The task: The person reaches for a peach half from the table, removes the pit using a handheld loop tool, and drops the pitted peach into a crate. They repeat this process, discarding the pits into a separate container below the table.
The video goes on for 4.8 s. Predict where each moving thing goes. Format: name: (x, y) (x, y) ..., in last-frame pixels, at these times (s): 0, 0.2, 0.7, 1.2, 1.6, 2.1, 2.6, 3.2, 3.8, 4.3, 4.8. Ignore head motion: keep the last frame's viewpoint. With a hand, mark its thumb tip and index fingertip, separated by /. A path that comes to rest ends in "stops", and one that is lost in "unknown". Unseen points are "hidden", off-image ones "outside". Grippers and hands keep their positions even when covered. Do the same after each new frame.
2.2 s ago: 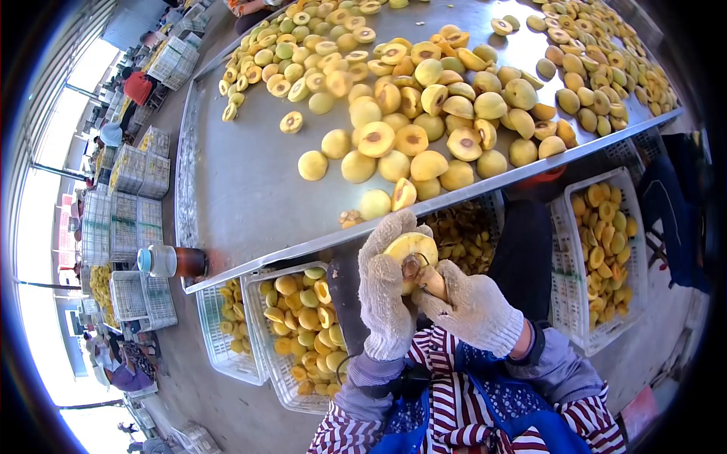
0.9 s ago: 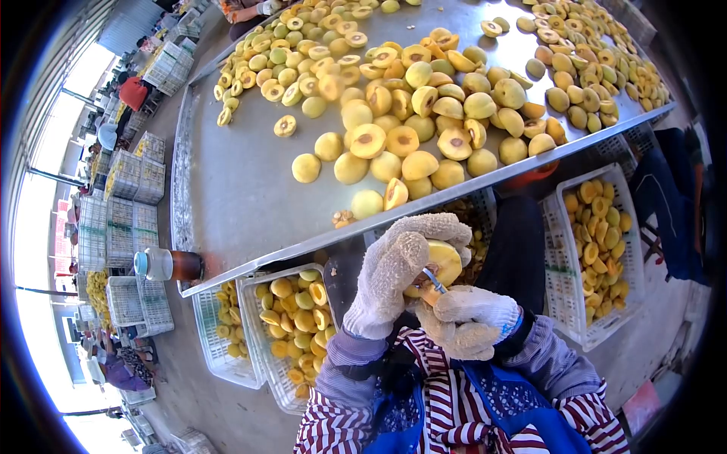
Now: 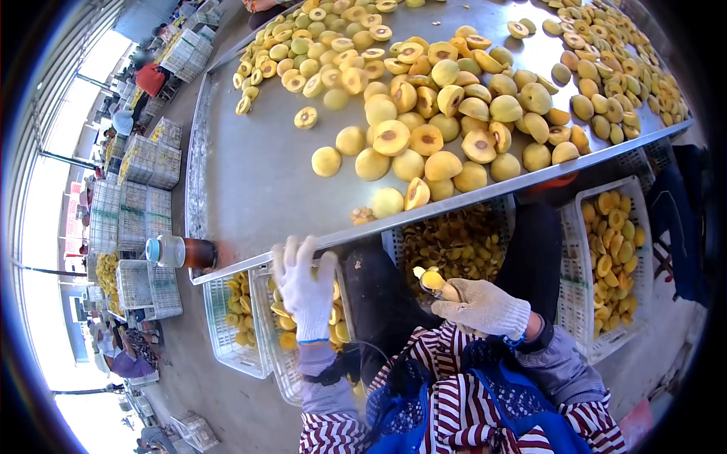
wooden-handled loop pitting tool: (438, 285) (438, 282) (444, 271) (445, 271) (450, 273) (461, 278) (464, 275) (483, 250) (450, 280) (468, 295) (471, 297)
yellow peach half: (386, 202) (390, 203) (376, 184) (416, 241) (443, 255) (467, 258) (470, 238) (445, 273) (453, 263) (480, 264) (501, 276)
left hand: (323, 257)/(311, 243) (399, 207)/(392, 194) (354, 172)/(371, 165) (378, 221)/(411, 204) (418, 247)/(432, 217) (456, 239)/(453, 214) (453, 258)/(447, 218) (452, 278)/(436, 237) (411, 261)/(427, 224) (468, 259)/(468, 228) (469, 258)/(488, 233)
right hand: (434, 308)/(438, 308) (430, 305)/(438, 300) (435, 289)/(447, 283) (431, 291)/(437, 279) (435, 292)/(445, 277) (445, 303)/(440, 306) (448, 301)/(437, 303) (463, 267)/(466, 256) (437, 300)/(442, 282) (458, 318)/(451, 331) (485, 304)/(477, 335)

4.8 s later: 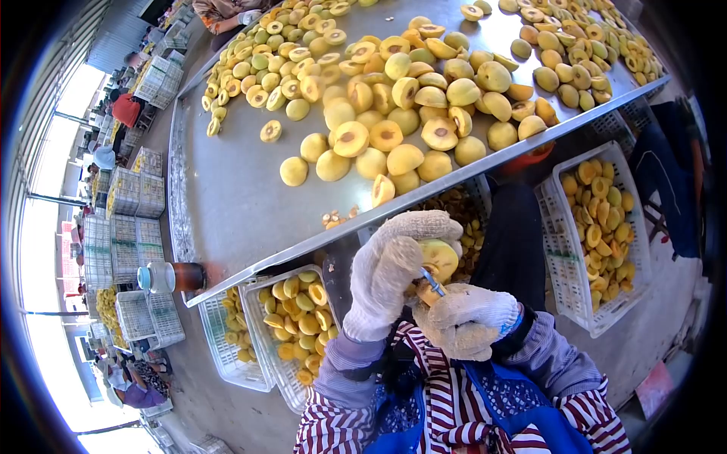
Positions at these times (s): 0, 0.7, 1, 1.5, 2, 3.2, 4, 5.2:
wooden-handled loop pitting tool: (432, 287) (425, 284) (450, 238) (459, 221) (467, 217) (440, 288) (430, 297) (438, 262)
yellow peach half: (382, 191) (382, 190) (382, 187) (429, 229) (441, 240) (443, 261) hidden hidden
yellow peach half: (370, 162) (370, 162) (370, 162) (370, 162) (370, 162) (370, 162) (370, 162) (426, 240)
left hand: (409, 247)/(437, 219) (397, 194)/(374, 191) (375, 186)/(371, 180) (435, 262)/(424, 224) (451, 278)/(419, 211) (430, 239)/(450, 230) (342, 229)/(322, 215) (401, 243)/(407, 205)
right hand: (449, 293)/(443, 326) (415, 311)/(432, 320) (435, 261)/(439, 273) (456, 233)/(449, 264) (472, 236)/(458, 262) (436, 305)/(445, 330) (430, 326)/(437, 335) (422, 286)/(425, 277)

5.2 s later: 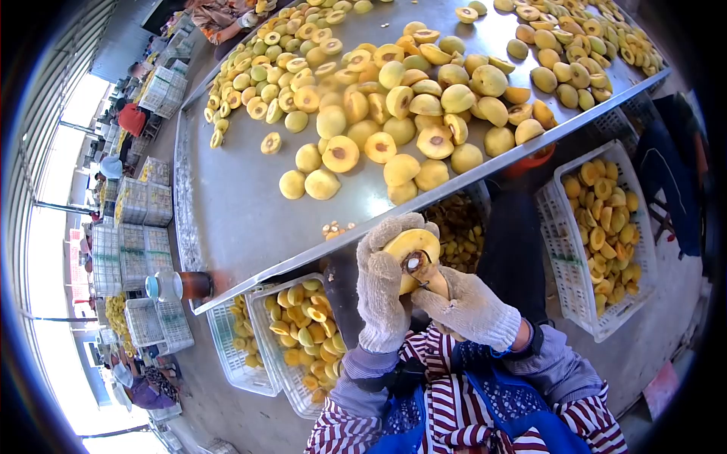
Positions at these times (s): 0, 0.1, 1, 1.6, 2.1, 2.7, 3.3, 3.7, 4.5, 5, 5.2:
wooden-handled loop pitting tool: (428, 275) (431, 278) (448, 280) (452, 286) (453, 293) (432, 308) (427, 291) (426, 265) (400, 271) (395, 276) (399, 281)
yellow peach half: (412, 255) (417, 258) (437, 256) (448, 252) (466, 271) (439, 285) hidden hidden hidden hidden hidden
yellow peach half: (292, 184) (292, 184) (292, 184) (292, 184) (292, 184) (292, 184) (292, 184) (292, 184) (291, 184) (361, 258) (372, 265)
yellow peach half: (308, 158) (308, 158) (308, 158) (308, 158) (308, 158) (308, 158) (308, 158) (307, 156) (327, 187) stops
yellow peach half with pit: (340, 153) (340, 153) (340, 153) (340, 153) (340, 153) (340, 153) (340, 153) (340, 153) (349, 190) stops
left hand: (382, 261)/(394, 221) (391, 267)/(396, 225) (411, 242)/(430, 214) (445, 248)/(436, 215) (429, 257)/(466, 232) (391, 258)/(435, 232) (290, 285)/(279, 276) (316, 155)/(304, 146) (304, 185)/(293, 173) (307, 235)/(369, 220) (329, 241)/(380, 230)
right hand: (411, 299)/(416, 289) (413, 306)/(418, 307) (428, 300)/(427, 316) (430, 305)/(441, 324) (463, 293)/(476, 337) (452, 322)/(476, 354) (429, 312)/(436, 334) (420, 288)/(430, 306) (385, 291)/(389, 287) (373, 299)/(391, 284) (382, 305)/(401, 286)

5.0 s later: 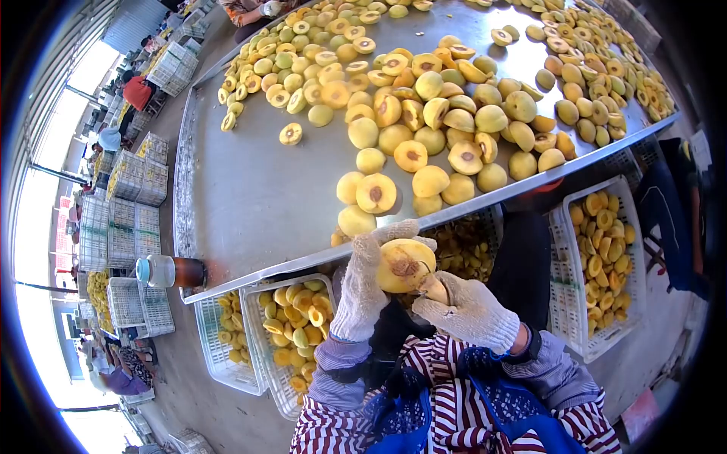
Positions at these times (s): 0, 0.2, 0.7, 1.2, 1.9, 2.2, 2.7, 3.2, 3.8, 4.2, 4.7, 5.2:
wooden-handled loop pitting tool: (432, 286) (434, 291) (459, 290) (449, 297) (458, 296) (461, 292) (474, 300) (475, 316) (436, 321) (435, 307) (423, 295) (457, 271)
yellow peach half: (406, 266) (418, 274) (431, 287) (431, 282) (451, 273) (457, 268) (479, 264) (497, 296) hidden hidden hidden hidden
yellow peach half: (356, 220) (356, 220) (356, 220) (356, 220) (356, 220) (356, 220) (356, 220) (356, 220) (356, 220) (355, 212) (382, 268) (414, 282)
left hand: (355, 237)/(411, 227) (381, 246)/(421, 239) (412, 266)/(439, 241) (398, 275)/(411, 236) (427, 291)/(431, 242) (439, 292)/(437, 237) (471, 277)/(471, 241) (469, 280)/(497, 256) (330, 254)/(314, 241) (368, 214)/(339, 203) (334, 261)/(379, 229) (424, 290)/(413, 256)
right hand: (412, 308)/(424, 294) (418, 315)/(432, 296) (439, 311)/(441, 301) (431, 320)/(434, 306) (438, 317)/(432, 322) (441, 315)/(440, 326) (453, 319)/(449, 330) (496, 320)/(507, 352) (433, 346)/(444, 361) (424, 331)/(437, 347) (403, 318)/(403, 306) (437, 288)/(447, 265)

